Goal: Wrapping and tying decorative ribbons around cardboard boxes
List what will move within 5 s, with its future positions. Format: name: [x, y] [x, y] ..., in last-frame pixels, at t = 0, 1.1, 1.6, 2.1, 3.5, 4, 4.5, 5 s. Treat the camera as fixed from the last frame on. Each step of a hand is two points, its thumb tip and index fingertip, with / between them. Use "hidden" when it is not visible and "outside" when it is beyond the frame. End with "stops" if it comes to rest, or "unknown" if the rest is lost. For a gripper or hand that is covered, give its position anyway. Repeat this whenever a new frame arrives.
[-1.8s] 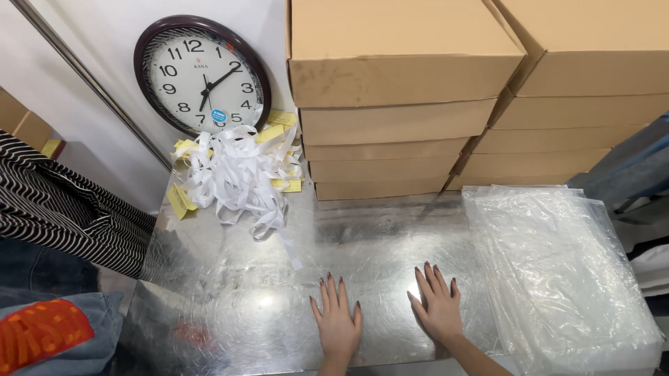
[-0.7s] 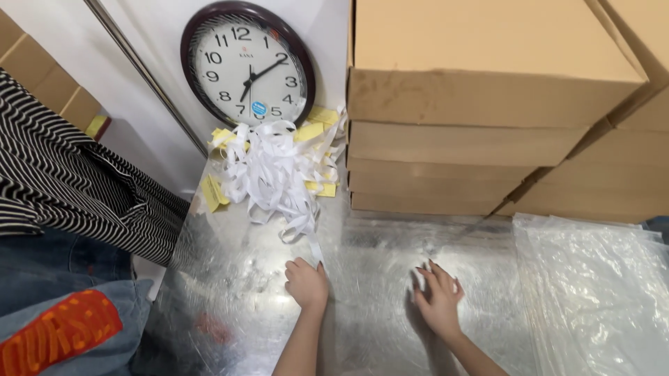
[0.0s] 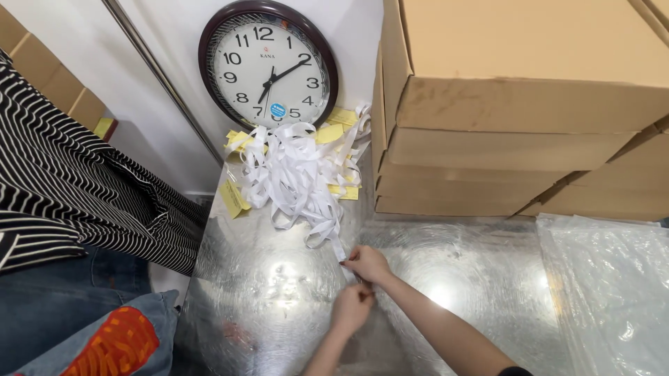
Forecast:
long white ribbon: [341, 254] [330, 237] [376, 224] [418, 234] [394, 240] [468, 254] [479, 242] [468, 246]
tangled pile of white ribbons: [290, 175] [290, 172] [286, 173] [284, 165] [281, 175] [286, 179] [285, 184] [284, 195]
left hand: [369, 297]/[372, 298] [316, 225]/[314, 229] [245, 205]/[250, 207] [280, 216]/[251, 199] [349, 225]/[344, 191] [358, 240]/[359, 238] [325, 241]/[324, 249] [323, 239]/[319, 246]
right hand: [341, 263]/[352, 264] [336, 251]/[338, 249] [420, 262]/[418, 260] [460, 255]/[471, 242] [440, 284]/[450, 286] [548, 268]/[548, 279] [621, 247]/[621, 251] [550, 241]/[578, 235]

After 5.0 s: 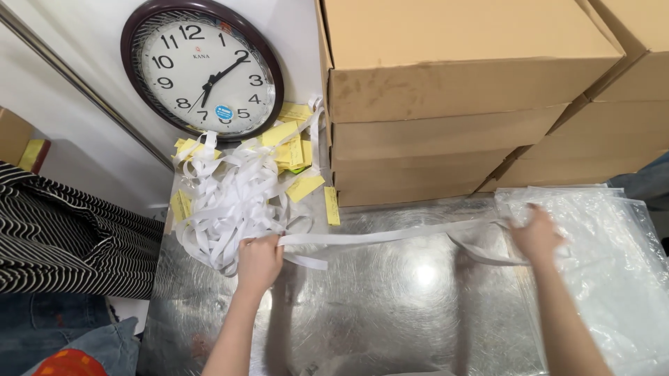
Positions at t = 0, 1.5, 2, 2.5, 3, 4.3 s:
long white ribbon: [429, 230] [472, 237] [443, 225] [456, 237] [447, 236] [455, 227]
tangled pile of white ribbons: [232, 204] [236, 212] [235, 213] [243, 220] [243, 218] [231, 188]
left hand: [280, 243]/[276, 252] [292, 257]/[297, 258] [276, 263]/[277, 269] [308, 261]/[307, 267] [290, 260]/[290, 246] [268, 218]/[259, 201]
right hand: [503, 215]/[528, 206] [365, 259]/[364, 223] [429, 200]/[426, 214] [342, 262]/[335, 225] [324, 243]/[342, 260] [301, 212]/[304, 193]

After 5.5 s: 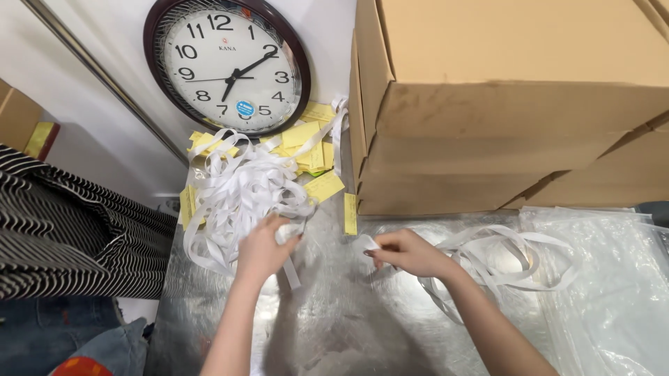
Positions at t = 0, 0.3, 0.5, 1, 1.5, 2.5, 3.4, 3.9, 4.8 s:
long white ribbon: [497, 259] [497, 270] [492, 269] [393, 264] [396, 262] [402, 268] [407, 278] [395, 275] [408, 284]
left hand: [299, 240]/[293, 223] [361, 303]/[351, 275] [361, 286]/[361, 287] [192, 289]/[203, 288] [354, 275]/[343, 259] [278, 280]/[279, 287] [344, 277]/[338, 256] [358, 277]/[359, 269] [341, 285]/[342, 286]
right hand: [371, 254]/[376, 264] [328, 268]/[333, 277] [301, 290]/[303, 295] [454, 260]/[453, 245] [474, 267]/[475, 237] [587, 257]/[589, 262] [495, 287]/[497, 261] [435, 308]/[440, 305] [474, 295]/[467, 286]

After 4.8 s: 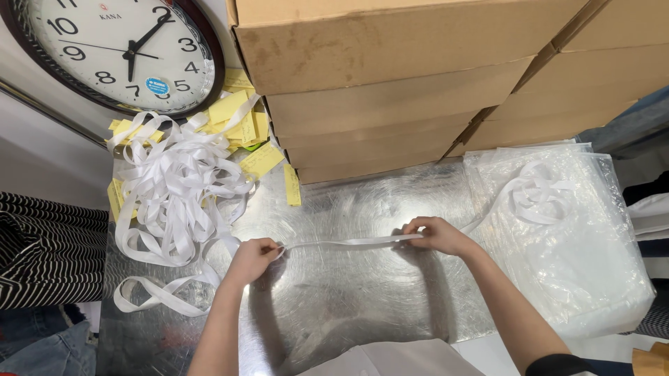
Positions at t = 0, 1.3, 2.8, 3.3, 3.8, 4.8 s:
long white ribbon: [350, 242] [361, 226] [366, 234] [368, 242] [394, 245] [394, 245]
brown cardboard box: [402, 37] [402, 37] [402, 37] [402, 37] [402, 37] outside
left hand: [278, 253]/[281, 253] [252, 253]/[250, 261] [303, 266]/[288, 244] [293, 275]/[277, 254] [300, 273]/[282, 254] outside/[241, 1]
right hand: [409, 243]/[402, 235] [477, 184]/[494, 172] [426, 226]/[439, 204] [437, 231]/[451, 211] [438, 225]/[450, 203] [578, 24]/outside

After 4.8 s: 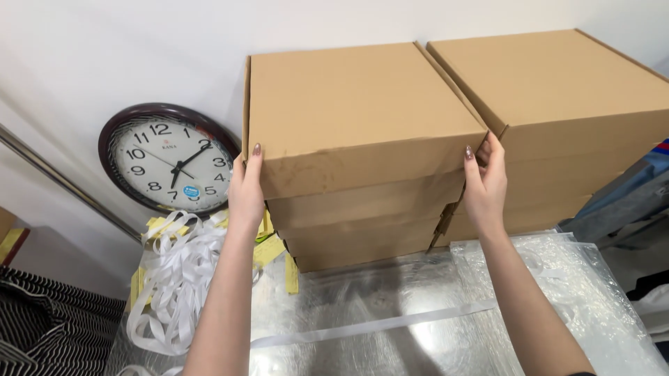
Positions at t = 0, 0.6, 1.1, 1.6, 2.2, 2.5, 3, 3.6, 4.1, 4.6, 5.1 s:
brown cardboard box: [361, 115] [358, 118] [360, 128] [354, 146] [359, 248] [365, 341] outside [394, 347] [383, 337] [383, 335] [378, 333]
left hand: [262, 142]/[250, 144] [259, 150]/[248, 146] [244, 129]/[249, 139] [245, 166]/[246, 169] outside/[219, 319] outside outside outside/[310, 375] outside/[303, 364] outside/[307, 373] [247, 365]/[251, 369]
right hand: [467, 150]/[487, 130] [488, 140]/[484, 140] [496, 121]/[477, 119] [482, 153]/[476, 132] [557, 318]/[535, 248] outside outside outside/[499, 339] [480, 370]/[481, 335] [488, 346]/[480, 339] [493, 303]/[491, 311]

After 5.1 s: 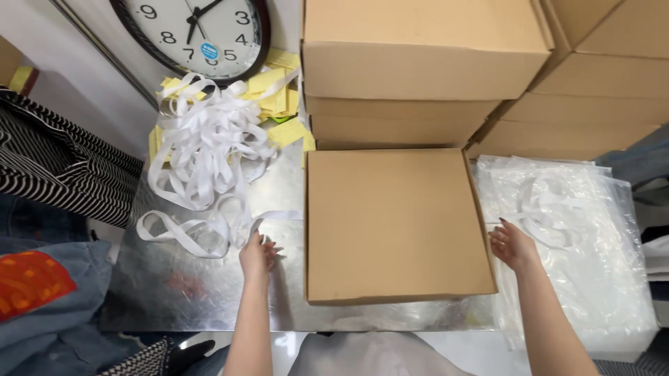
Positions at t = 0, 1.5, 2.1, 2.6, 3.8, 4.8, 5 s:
long white ribbon: [267, 216] [265, 216] [269, 218] [280, 205] [513, 146] [412, 196] [425, 191]
left hand: [262, 234]/[264, 238] [242, 235]/[221, 218] [236, 213]/[241, 230] [264, 194]/[260, 211] [382, 171]/[387, 185] [403, 182]/[417, 176] [373, 173]/[383, 171]
right hand: [502, 221]/[496, 228] [510, 205]/[511, 214] [520, 197]/[525, 215] [563, 182]/[564, 187] [549, 1]/[523, 14] [424, 179]/[418, 188] [526, 152]/[508, 168]

